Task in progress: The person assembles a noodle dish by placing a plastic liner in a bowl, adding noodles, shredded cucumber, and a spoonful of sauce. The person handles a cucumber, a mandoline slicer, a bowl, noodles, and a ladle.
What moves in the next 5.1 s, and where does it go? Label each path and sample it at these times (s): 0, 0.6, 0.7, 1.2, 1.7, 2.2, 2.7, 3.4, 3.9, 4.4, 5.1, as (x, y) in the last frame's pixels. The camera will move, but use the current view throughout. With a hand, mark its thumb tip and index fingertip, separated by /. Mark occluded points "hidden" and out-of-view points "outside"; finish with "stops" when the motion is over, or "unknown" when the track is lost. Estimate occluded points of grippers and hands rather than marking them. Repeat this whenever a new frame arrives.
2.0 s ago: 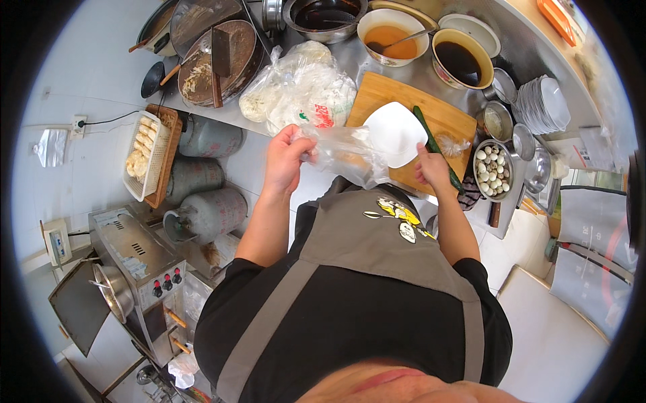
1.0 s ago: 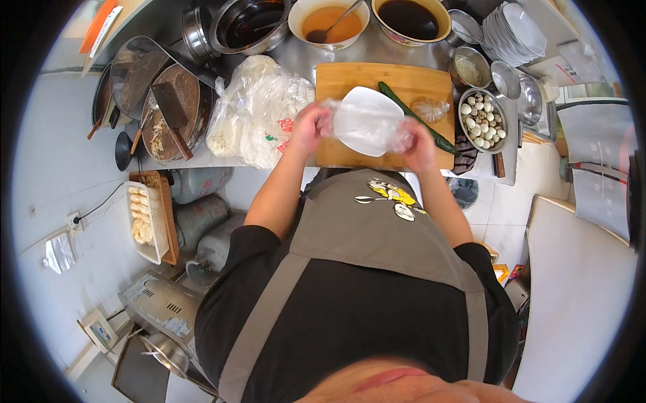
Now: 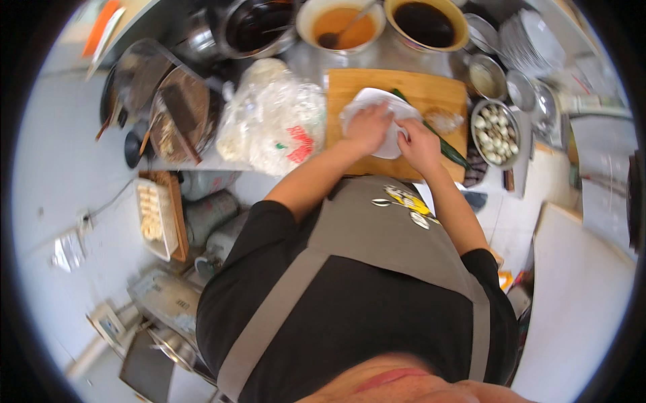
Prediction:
plastic bag with red and green print: (278, 121) (278, 121) (278, 121) (274, 134) (233, 143) (220, 128) (210, 140) stops
clear bag of noodles: (266, 74) (266, 86) (268, 87) (252, 103) (171, 163) (173, 171) (291, 115) (301, 116) stops
left hand: (384, 129)/(391, 117) (236, 108)/(229, 99) (242, 106)/(238, 97) (235, 113)/(234, 111) (154, 174)/(152, 157) (158, 179)/(157, 161) (280, 109)/(278, 105) (295, 116)/(288, 108) (301, 111)/(293, 109) (289, 102)/(291, 104) (301, 114)/(294, 117)
right hand: (403, 130)/(403, 119) (371, 138)/(367, 131) (349, 142)/(345, 135) (277, 152)/(284, 113) (231, 120)/(231, 113) (246, 136)/(239, 117) (327, 129)/(324, 115) (297, 94)/(300, 93) (300, 82)/(301, 89) (309, 96)/(306, 91) (302, 100)/(306, 106)

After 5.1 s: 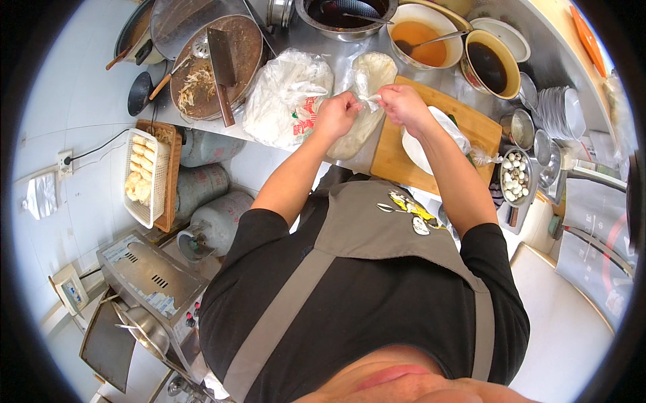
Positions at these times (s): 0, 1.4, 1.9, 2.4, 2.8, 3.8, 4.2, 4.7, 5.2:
small clear bag of pale food pieces: hidden hidden hidden hidden hidden hidden (355, 96) (312, 53) hidden
left hand: (361, 107)/(352, 108) (334, 139)/(326, 138) (330, 116)/(319, 99) (353, 102)/(345, 104) (293, 61)/(287, 57) (347, 108)/(352, 97) (348, 98)/(339, 93) (297, 51)/(294, 52) (334, 83)/(332, 80)
right hand: (380, 96)/(382, 103) (367, 98)/(351, 83) (393, 74)/(392, 71) (378, 115)/(371, 106) (412, 129)/(410, 125) (375, 93)/(368, 81) (421, 138)/(417, 129) (433, 152)/(433, 150) (432, 156)/(433, 165)

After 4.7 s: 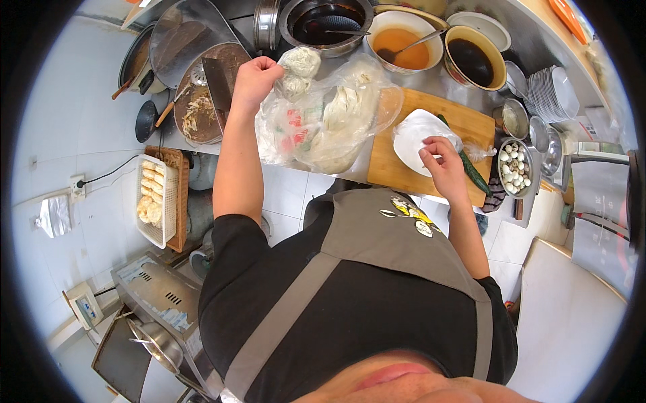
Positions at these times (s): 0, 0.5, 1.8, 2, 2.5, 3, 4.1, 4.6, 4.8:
small clear bag of pale food pieces: (297, 73) hidden (295, 94) (295, 94) (295, 94) (295, 94) hidden hidden hidden
handful of pale noodles: hidden hidden hidden hidden hidden (347, 115) (336, 84) (329, 71) (329, 67)
left hand: (283, 72)/(280, 74) (323, 98)/(322, 96) (343, 131)/(331, 124) (344, 131)/(331, 123) (337, 122)/(327, 118) (342, 130)/(332, 121) (322, 71)/(319, 67) (307, 50)/(305, 41) (300, 45)/(300, 33)
right hand: (423, 153)/(423, 151) (423, 157)/(426, 166) (453, 177)/(455, 181) (451, 179)/(452, 183) (447, 167)/(446, 169) (418, 120)/(416, 112) (444, 154)/(439, 164) stops

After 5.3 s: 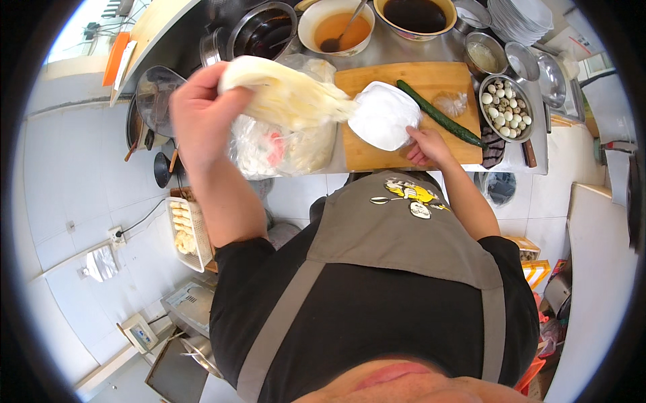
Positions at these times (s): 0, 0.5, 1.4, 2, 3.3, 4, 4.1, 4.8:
handful of pale noodles: (286, 93) (391, 108) (382, 111) stops
white mandoline slicer: hidden hidden hidden hidden (555, 86) (599, 105) (594, 109) (346, 136)
left hand: (247, 87)/(246, 68) (380, 122)/(375, 116) (363, 124)/(360, 111) (261, 122)/(261, 122) (470, 111)/(468, 124) (471, 126)/(468, 130) (475, 131)/(472, 131) (357, 177)/(355, 155)
right hand: (410, 130)/(411, 143) (410, 121)/(408, 101) (406, 126)/(400, 107) (460, 134)/(462, 121) (559, 110)/(569, 102) (599, 130)/(601, 132) (594, 140)/(596, 141) (452, 132)/(448, 113)

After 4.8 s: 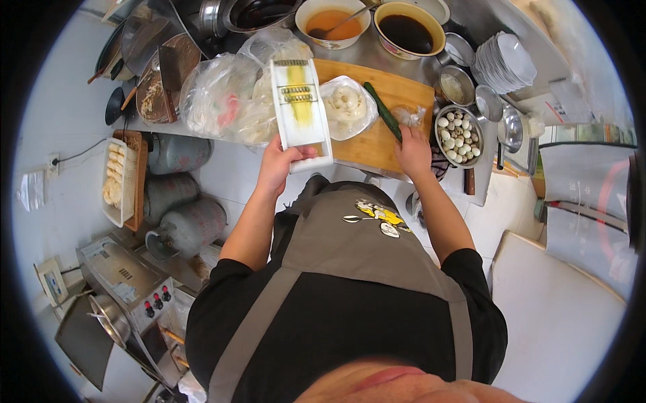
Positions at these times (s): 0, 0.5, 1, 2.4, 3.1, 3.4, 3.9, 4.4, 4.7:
green cucumber: (389, 118) (412, 130) (380, 131) (379, 146) (378, 130) (378, 138) (375, 124) (382, 141) (372, 123)
white mandoline slicer: (301, 113) (335, 115) (351, 117) (341, 119) (348, 120) (347, 123) (349, 119) (343, 117) (349, 119)
left hand: (299, 154)/(303, 134) (336, 148)/(338, 129) (358, 143)/(357, 129) (348, 146)/(348, 131) (353, 146)/(353, 130) stops
right hand: (401, 143)/(403, 125) (415, 152)/(415, 124) (380, 142)/(377, 117) (379, 151)/(377, 128) (372, 127)/(369, 106) (373, 134)/(369, 113) (369, 119)/(367, 100) (377, 137)/(370, 117) (367, 116)/(365, 95)

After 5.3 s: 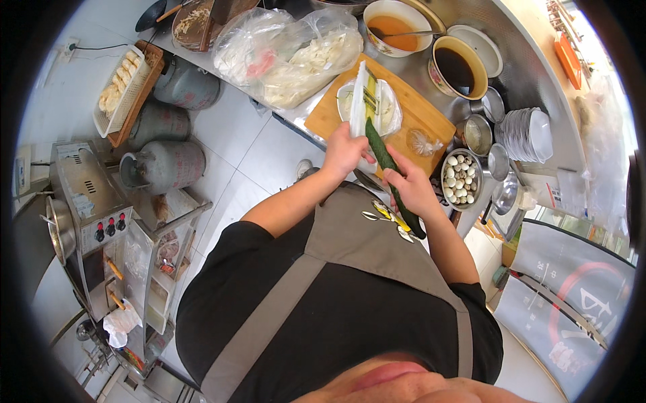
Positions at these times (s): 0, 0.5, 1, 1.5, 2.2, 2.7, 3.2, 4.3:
green cucumber: (391, 175) (423, 145) (402, 111) stops
white mandoline slicer: (365, 111) (378, 109) (289, 35) (281, 34) (260, 16) stops
left hand: (365, 144)/(368, 131) (364, 135)/(368, 120) (270, 75)/(262, 61) (277, 67)/(271, 54) (255, 38)/(252, 36) (284, 42)/(288, 40) (289, 35)/(288, 30) (304, 58)/(305, 55)
right hand: (389, 166)/(388, 142) (414, 133)/(422, 116) (396, 132)/(401, 121) (385, 131)/(389, 131) (390, 129)/(395, 123) (387, 128)/(392, 122) (381, 137)/(385, 133) (299, 103)/(297, 86)

